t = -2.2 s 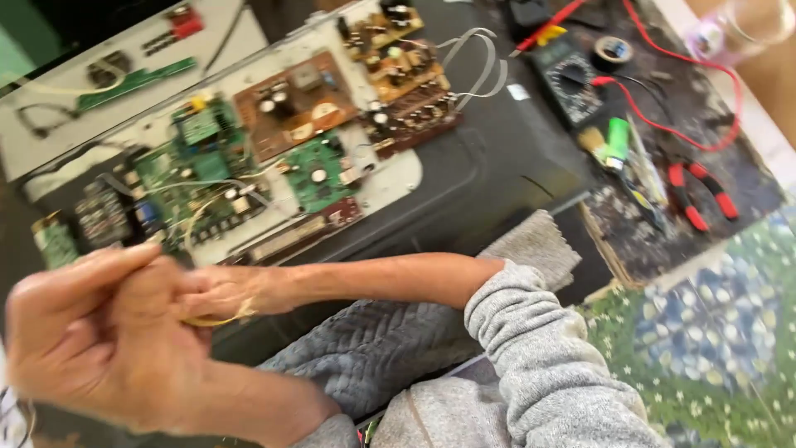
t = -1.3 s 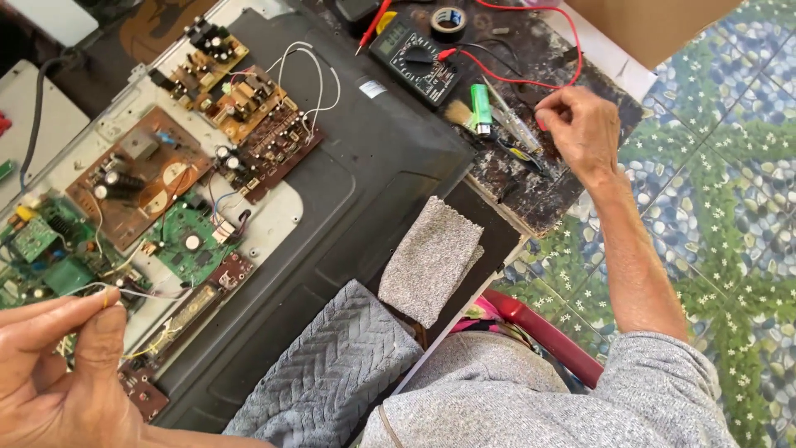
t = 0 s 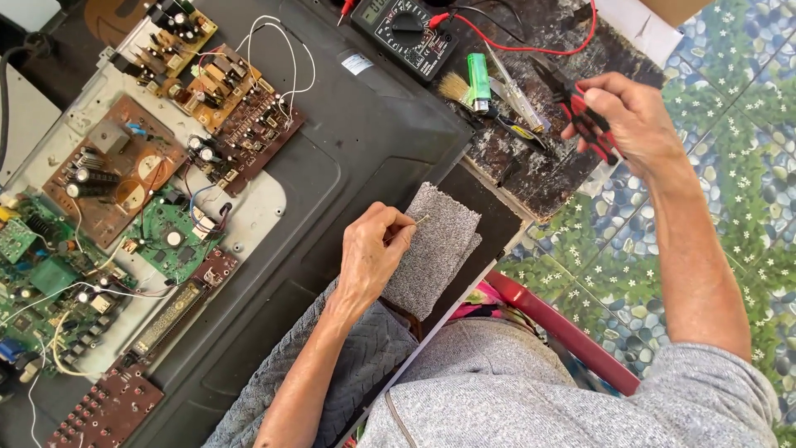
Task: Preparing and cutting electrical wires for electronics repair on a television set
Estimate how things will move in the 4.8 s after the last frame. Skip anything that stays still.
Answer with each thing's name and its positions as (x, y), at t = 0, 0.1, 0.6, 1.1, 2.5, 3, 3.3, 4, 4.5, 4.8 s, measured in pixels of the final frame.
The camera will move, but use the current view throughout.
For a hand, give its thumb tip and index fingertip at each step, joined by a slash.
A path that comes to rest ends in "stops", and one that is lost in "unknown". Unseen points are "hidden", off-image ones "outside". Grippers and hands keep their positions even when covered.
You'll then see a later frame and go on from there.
red and black pliers: (577, 111) (571, 145) (487, 239) (460, 265) (452, 270) (452, 271) (452, 272) (449, 276) stops
short yellow wire: (419, 220) (418, 219) (420, 232) (425, 244) (421, 251) (421, 250) (422, 251) (396, 240) (374, 231) (384, 237)
left hand: (410, 230)/(412, 236) (409, 229)/(411, 237) (419, 237)/(421, 237) (421, 248)/(422, 250) (410, 257)/(406, 266) (410, 258)/(405, 265) (409, 259)/(406, 265) (422, 247)/(427, 250) (369, 208)/(369, 209) (380, 216)/(380, 218)
right hand: (582, 107)/(573, 101) (572, 136)/(565, 134) (503, 255)/(500, 259) (480, 283)/(476, 285) (467, 272)/(480, 297) (469, 272)/(480, 297) (469, 275)/(480, 299) (470, 274)/(484, 302) (480, 285)/(483, 312) (475, 288)/(478, 314)

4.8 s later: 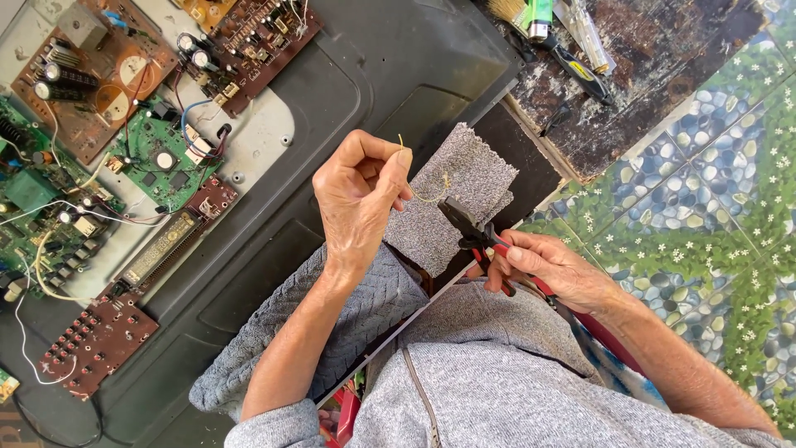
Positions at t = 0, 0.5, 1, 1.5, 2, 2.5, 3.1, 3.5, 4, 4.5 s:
red and black pliers: (486, 243) (484, 243) (489, 240) (484, 235) (543, 186) (651, 31) stops
short yellow wire: (408, 182) (434, 178) (472, 210) (368, 203) (321, 203) (323, 194) (319, 194) (317, 197) (326, 197) (352, 185)
knotted yellow wire scrap: hidden hidden hidden (455, 199) (455, 199) (455, 199) (451, 189) (587, 133) (703, 85) hidden
left hand: (407, 155)/(406, 158) (434, 173)/(434, 173) (470, 198)/(474, 206) (360, 203)/(359, 199) (291, 190)/(292, 183) (292, 175)/(291, 180) (291, 178)/(289, 175) (288, 175)/(285, 178) (289, 174)/(275, 177) (309, 155)/(314, 158)
right hand: (504, 249)/(502, 277) (498, 249)/(498, 278) (498, 240)/(508, 269) (504, 239)/(514, 268) (550, 206)/(543, 217) (638, 58)/(655, 60) (453, 208)/(446, 182) (477, 190)/(484, 193) (687, 110)/(684, 111) (730, 78)/(726, 72)

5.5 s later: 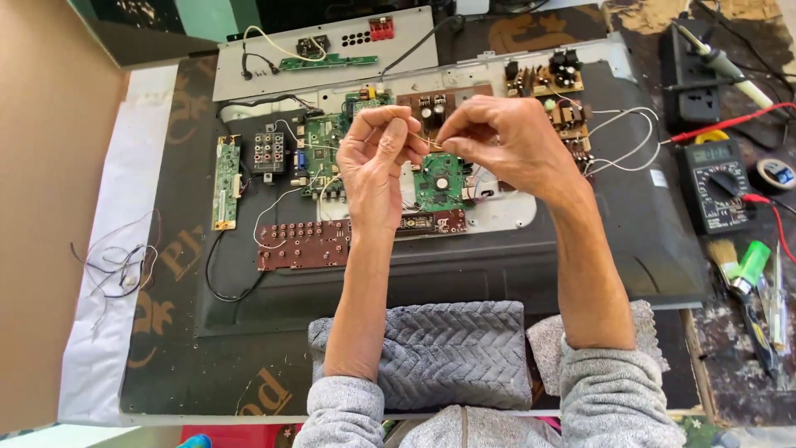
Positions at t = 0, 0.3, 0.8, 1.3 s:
right hand: (440, 145)/(441, 144) (450, 140)/(454, 135) (463, 130)/(464, 132) (455, 141)/(457, 139)

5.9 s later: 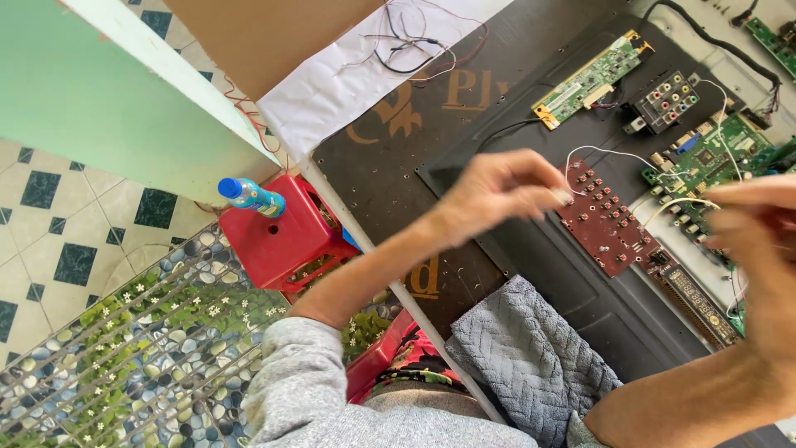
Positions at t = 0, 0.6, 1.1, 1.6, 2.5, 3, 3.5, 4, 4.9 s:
short yellow wire: hidden (618, 191) (729, 183) (767, 189) (766, 191) (766, 191) (721, 182) (746, 177) (740, 188)
small white plastic connector: (562, 197) (625, 222) (690, 206) (731, 200) (732, 198) (733, 196) (680, 200) (699, 196) (702, 199)
short white wire with black tip: hidden hidden hidden hidden (412, 43) (410, 41) (502, 94) (454, 105) (454, 105)
left hand: (550, 186)/(554, 176) (604, 223)/(616, 217) (473, 77)/(481, 81) (406, 50)/(398, 42) (398, 28)/(399, 35) (395, 33)/(396, 38) (469, 88)/(468, 91) (424, 83)/(425, 86) (415, 40)/(419, 50)

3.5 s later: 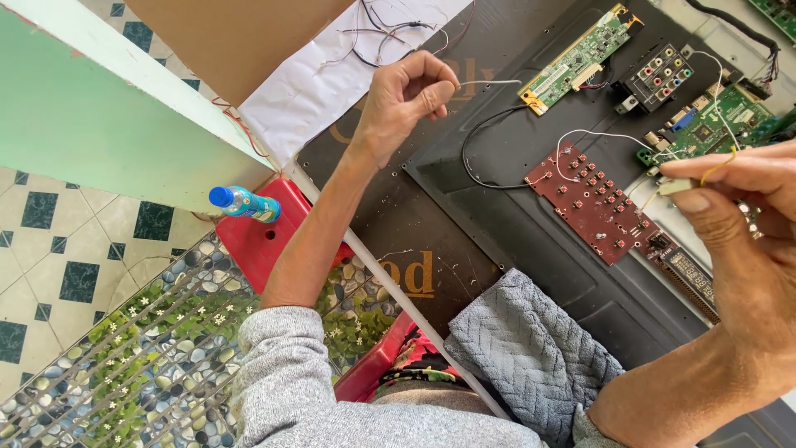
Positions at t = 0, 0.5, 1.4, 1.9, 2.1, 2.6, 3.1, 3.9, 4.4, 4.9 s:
short yellow wire: (719, 165) (746, 158) (740, 170) (750, 167) (759, 165) (752, 165) (747, 164) (738, 160) (750, 170) (738, 161)
small white plastic connector: (675, 187) (696, 181) (700, 184) (708, 182) (712, 183) (708, 180) (705, 180) (700, 174) (715, 179) (697, 177)
short white wire with black tip: (485, 82) (438, 99) stops
short reddish-brown wire: hidden hidden hidden hidden hidden hidden (406, 87) (422, 101) stops
short multi-wire cable with black sleeve: (413, 24) (413, 24) (413, 24) (413, 24) (413, 24) (413, 24) (404, 22) (393, 19) hidden hidden
left hand: (447, 80)/(447, 83) (404, 75)/(407, 78) (396, 30)/(400, 41) (395, 28)/(405, 39) (401, 21)/(401, 24) outside (395, 21)/(403, 22) (377, 27)/(378, 25) unknown
right hand: (690, 186)/(718, 175) (705, 184)/(736, 171) (707, 183)/(700, 169) (714, 184)/(713, 171) (717, 187)/(718, 170) (716, 180)/(718, 173) (710, 180)/(703, 170) (708, 175)/(700, 168) (720, 178)/(706, 162) (701, 178)/(702, 167)

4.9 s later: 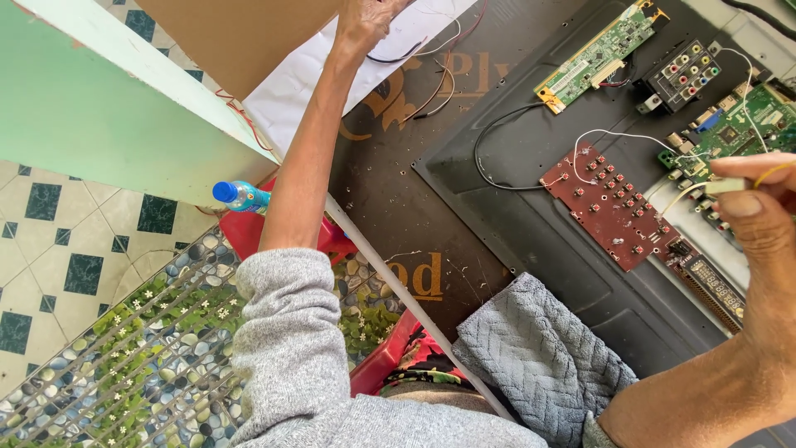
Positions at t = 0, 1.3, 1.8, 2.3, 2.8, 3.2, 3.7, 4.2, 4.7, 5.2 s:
short yellow wire: (771, 172) (612, 115) (728, 132) (773, 274) (613, 251) (580, 252) (519, 117) (416, 128) stops
small white plastic connector: (725, 187) (679, 163) (730, 212) outside hidden hidden hidden hidden (612, 337) (684, 377)
short multi-wire cable with black sleeve: hidden (692, 230) (644, 323) (642, 390) (632, 375) (597, 321) (567, 284) (566, 309) (615, 342) (643, 365)
left hand: outside/(409, 2) (662, 177)/(648, 172) (595, 252)/(588, 242) (616, 337)/(614, 332) (607, 325)/(624, 308) (594, 298)/(601, 280) (567, 277)/(572, 268) (569, 280)/(578, 272) (590, 305)/(599, 306) (607, 326)/(628, 319)
right hand: (730, 189)/(730, 176) (654, 175)/(679, 163) (737, 209)/(722, 191) outside (636, 337)/(637, 335) (609, 306)/(588, 288) (522, 174)/(514, 147) (574, 275)/(559, 257) (608, 342)/(615, 326) (663, 381)/(683, 360)

